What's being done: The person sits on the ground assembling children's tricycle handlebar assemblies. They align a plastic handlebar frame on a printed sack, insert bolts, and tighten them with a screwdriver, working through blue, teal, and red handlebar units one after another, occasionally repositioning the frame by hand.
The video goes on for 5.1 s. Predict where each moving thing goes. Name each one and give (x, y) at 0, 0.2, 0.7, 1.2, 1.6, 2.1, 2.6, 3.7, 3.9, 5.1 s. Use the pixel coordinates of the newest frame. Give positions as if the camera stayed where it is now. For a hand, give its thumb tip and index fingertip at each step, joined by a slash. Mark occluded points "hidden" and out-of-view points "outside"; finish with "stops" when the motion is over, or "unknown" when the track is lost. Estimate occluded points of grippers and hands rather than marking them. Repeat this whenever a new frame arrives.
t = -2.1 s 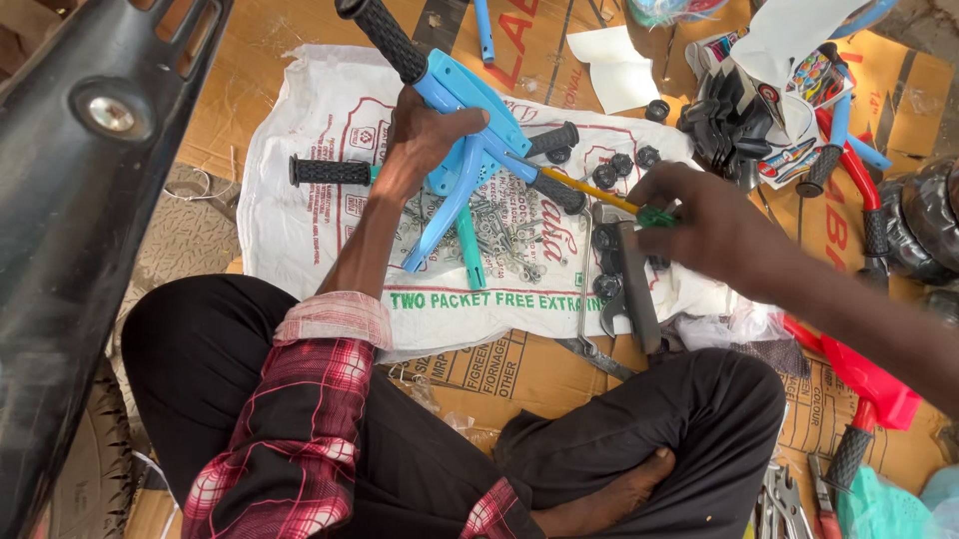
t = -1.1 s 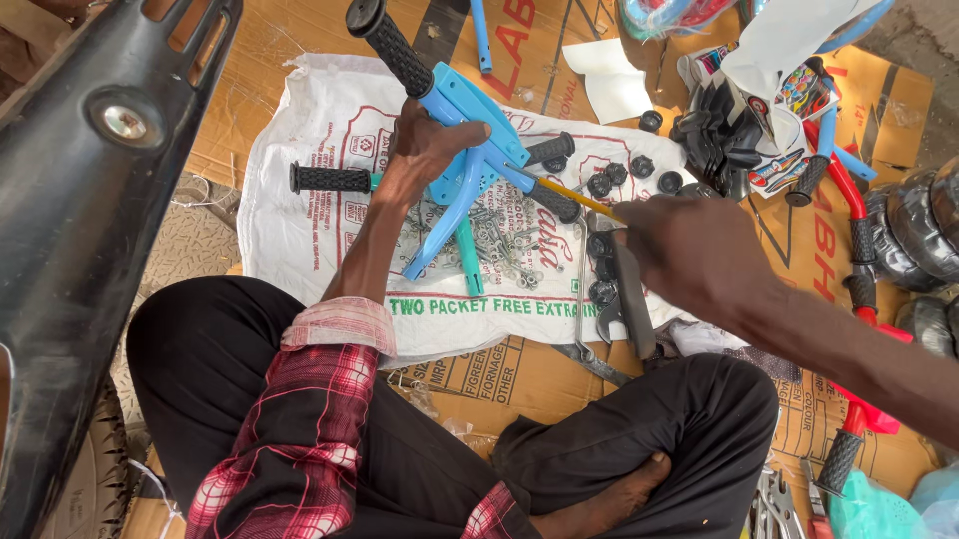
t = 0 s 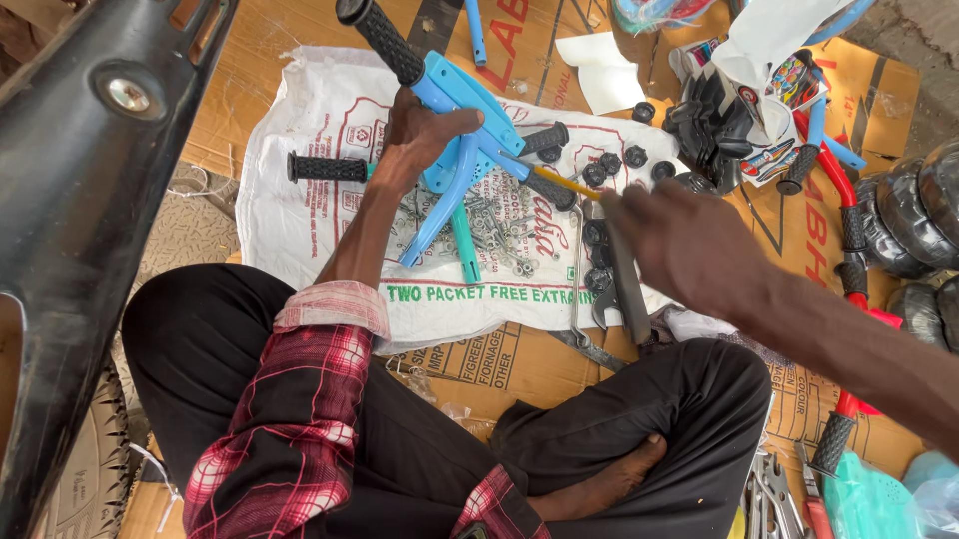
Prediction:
blue handlebar with blue plastic housing: (466, 124) (468, 124) (468, 129) (466, 128) (465, 126) (466, 127) (466, 128) (467, 113) (475, 64) (958, 393)
screwdriver with yellow shaft and green handle: (596, 195) (596, 198) (601, 204) (557, 189) (561, 167) (571, 161) (588, 166) (599, 272) (489, 272) (489, 272)
left hand: (486, 113)/(475, 103) (488, 111)/(478, 102) (502, 103)/(458, 50) (505, 104)/(466, 64) (502, 109)/(483, 91) (497, 116)/(482, 90) (499, 116)/(480, 87) (488, 95)/(436, 52) (471, 64)/(424, 29) (474, 217)/(471, 189)
right hand: (618, 229)/(610, 215) (620, 235)/(611, 211) (612, 224)/(607, 214) (585, 227)/(580, 192) (609, 217)/(587, 165) (614, 178)/(605, 168) (626, 179)/(616, 173) (595, 292)/(595, 281) (518, 273)/(547, 247) (913, 329)/(910, 323)

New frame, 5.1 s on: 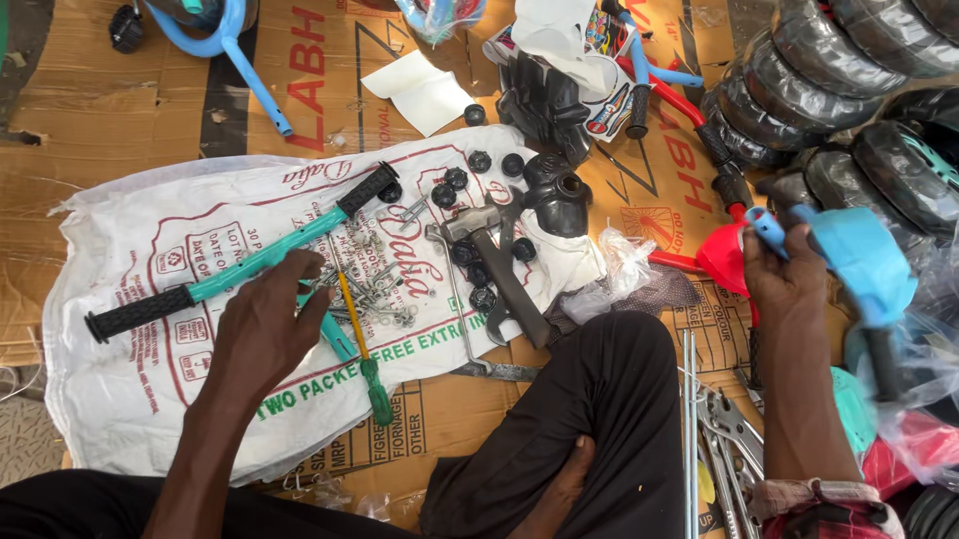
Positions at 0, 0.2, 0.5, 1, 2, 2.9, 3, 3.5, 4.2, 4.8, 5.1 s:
blue handlebar with blue plastic housing: (854, 262) (848, 264) (821, 302) stops
bare blue handlebar with black grips: (640, 63) (640, 63) (640, 63) (637, 60) (395, 123) (253, 231) (252, 230) (279, 256) (279, 251) (289, 249) (289, 247)
teal plastic handlebar housing: (851, 412) (851, 412) (851, 412) (851, 412) (851, 412) (851, 412) (851, 412) (851, 412) (839, 419) (845, 438) (875, 430)
clear plastic wrapper bag: hidden hidden hidden hidden hidden hidden hidden hidden (840, 420) (848, 437) (878, 429)
left hand: (327, 293)/(314, 266) (335, 303)/(328, 274) (334, 306)/(324, 279) (330, 296)/(324, 275) (365, 277)/(289, 202) (275, 224)/(307, 234) (263, 224)/(300, 236) (313, 260)/(321, 270) (310, 264)/(313, 273) (324, 263)/(324, 267) (320, 264)/(321, 266)
right hand: (796, 218)/(791, 212) (778, 226)/(773, 226) (729, 249)/(729, 249) (648, 125)/(656, 135) (594, 177)/(555, 215) (470, 302)/(465, 304) (476, 296)/(469, 299) (610, 251)/(612, 244) (804, 384)/(867, 367) (823, 428)/(876, 406) (856, 416)/(904, 400)

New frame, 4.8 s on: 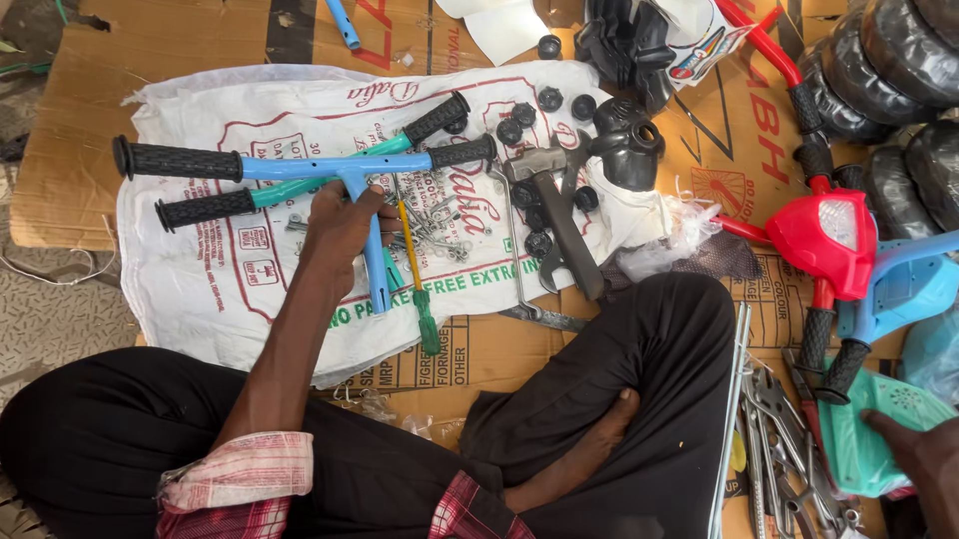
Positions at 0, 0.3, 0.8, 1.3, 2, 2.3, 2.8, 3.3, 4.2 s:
bare blue handlebar with black grips: (348, 169) (347, 168) (312, 151) (276, 145) stops
teal plastic handlebar housing: (884, 431) (919, 428) (527, 252) (481, 210) (427, 220) (422, 216) (442, 248) (406, 205) (402, 202)
clear plastic wrapper bag: (884, 431) (919, 427) (527, 252) (485, 210) (432, 219) (428, 214) (445, 242) (411, 204) (408, 205)
left hand: (380, 188)/(379, 193) (376, 189)/(376, 192) (329, 159)/(343, 163) (449, 193)/(423, 154) (380, 163)/(401, 162) (388, 162)/(408, 161) (407, 174)/(434, 180) (327, 133)/(403, 141) (370, 153)/(359, 136)
right hand: (859, 419)/(922, 406) (899, 412)/(955, 404) (549, 243)/(564, 233) (502, 210)/(518, 218) (506, 183)/(497, 171) (515, 162)/(505, 170) (480, 174)/(477, 186) (471, 213)/(468, 192) (472, 198)/(484, 195)

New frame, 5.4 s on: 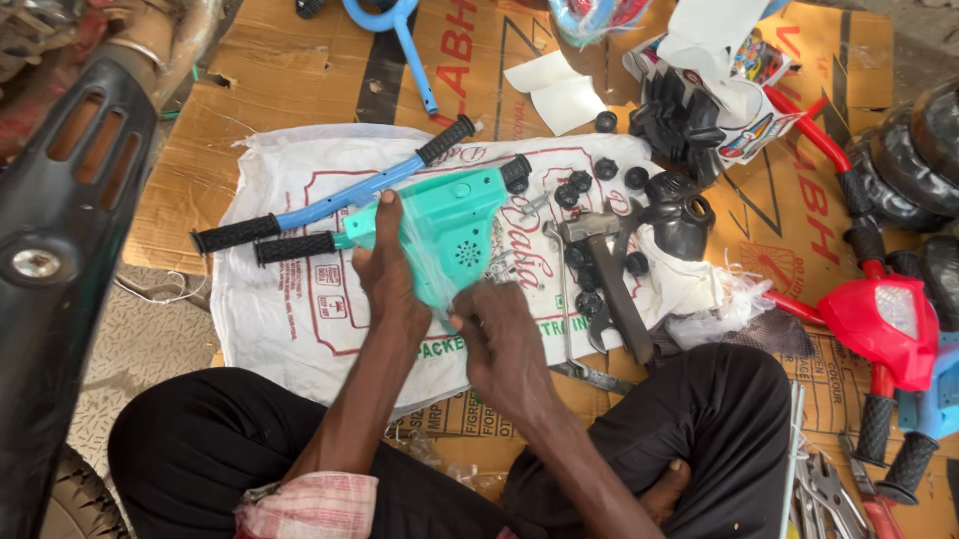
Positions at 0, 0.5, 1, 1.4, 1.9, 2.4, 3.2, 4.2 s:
teal plastic handlebar housing: (447, 232) (484, 246) (531, 249) (513, 234) (513, 234) (513, 234) (504, 225) (470, 236)
clear plastic wrapper bag: (435, 262) (435, 264) (370, 242) (525, 317) (719, 308) (747, 301) (723, 321) (723, 321)
teal handlebar with black grips: (360, 235) (360, 235) (360, 235) (360, 235) (360, 235) (360, 235) (407, 219) (410, 217)
left hand: (390, 199)/(405, 211) (384, 196)/(420, 205) (312, 213)/(347, 210) (512, 260)/(511, 250) (423, 218)/(423, 221) (418, 235)/(380, 237) (429, 222)/(397, 219) (405, 204)/(413, 218)
right hand: (453, 318)/(460, 316) (527, 292)/(559, 271) (551, 260)/(564, 252) (536, 284)/(538, 255) (663, 303)/(707, 301) (659, 311)/(692, 314) (513, 251)/(516, 262) (489, 241)/(508, 236)

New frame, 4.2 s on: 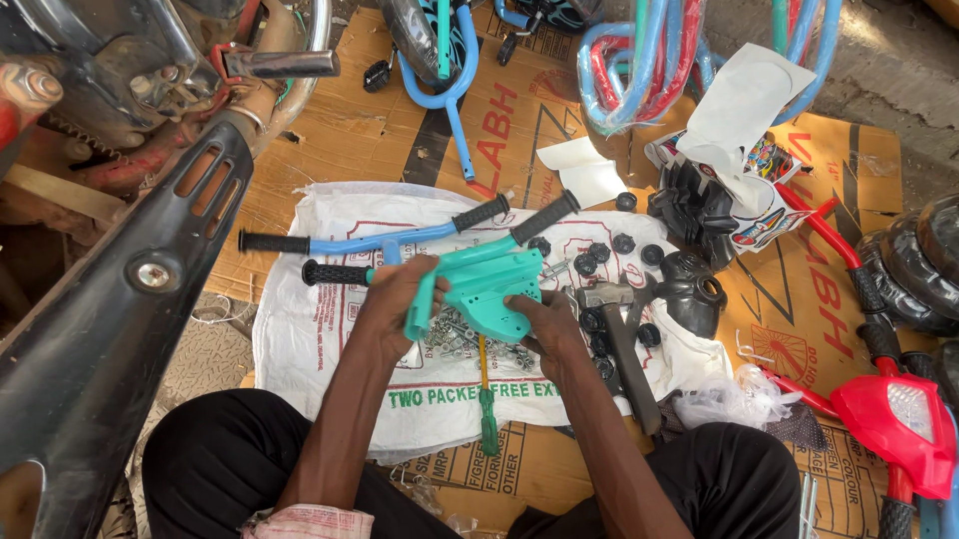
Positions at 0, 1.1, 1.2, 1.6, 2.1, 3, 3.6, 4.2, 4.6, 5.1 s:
teal plastic handlebar housing: (491, 292) (535, 308) (540, 314) (555, 326) (619, 294) (450, 259) (483, 247) (482, 255) (433, 234) (428, 238)
teal handlebar with black grips: (442, 269) (545, 304) (550, 311) (564, 317) (617, 291) (466, 251) (487, 270) (481, 261) (437, 240) (439, 246)
left hand: (436, 257)/(442, 270) (561, 345)/(538, 325) (570, 354)/(541, 332) (506, 303)/(488, 293) (475, 262)/(426, 248) (441, 249)/(432, 241) (491, 290)/(481, 275) (485, 265)/(472, 249) (440, 235)/(429, 227) (443, 236)/(429, 228)
right hand: (509, 299)/(527, 296) (561, 333)/(555, 314) (570, 335)/(555, 322) (552, 342)/(553, 330) (586, 329)/(664, 279) (466, 323)/(481, 311) (487, 342)/(496, 329) (478, 343)/(490, 325) (565, 352)/(564, 341) (544, 359)/(550, 348)

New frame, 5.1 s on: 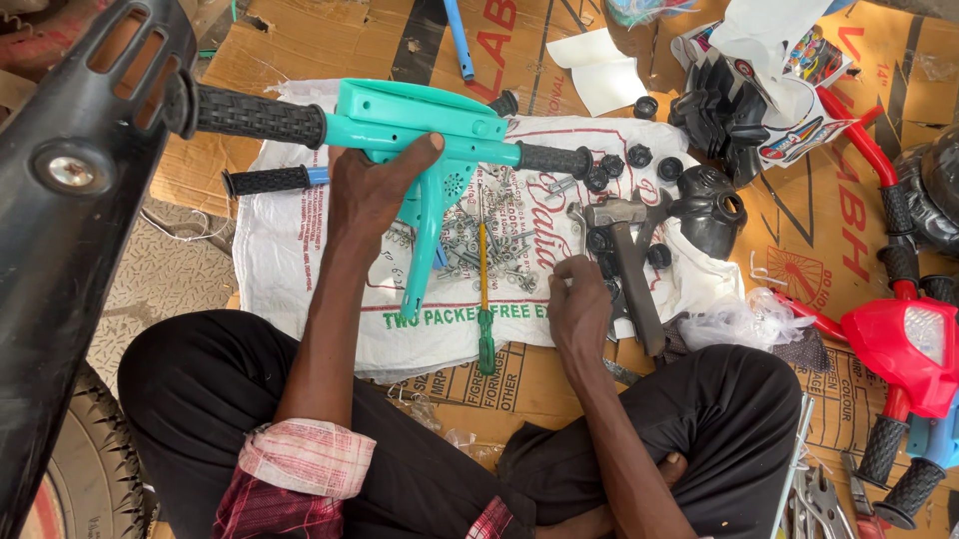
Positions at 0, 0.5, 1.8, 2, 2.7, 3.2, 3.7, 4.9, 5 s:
teal plastic handlebar housing: (420, 144) (463, 159) (477, 161) stops
teal handlebar with black grips: (432, 150) (472, 174) (469, 188) stops
small metal screw: hidden (526, 274) (478, 188) (479, 183) (473, 185) (481, 190) (472, 187) stops
left hand: (437, 141)/(422, 132) (479, 171)/(444, 135) (498, 194)/(449, 148) (498, 199)/(453, 145) (498, 194)/(455, 133) stops
right hand: (546, 280)/(552, 269) (526, 293)/(526, 282) (485, 195)/(481, 192) (483, 189)/(482, 185) (475, 193)/(477, 188) (487, 196)/(490, 184) (483, 200)/(484, 191) (479, 193)/(485, 184) (479, 190)/(482, 184)

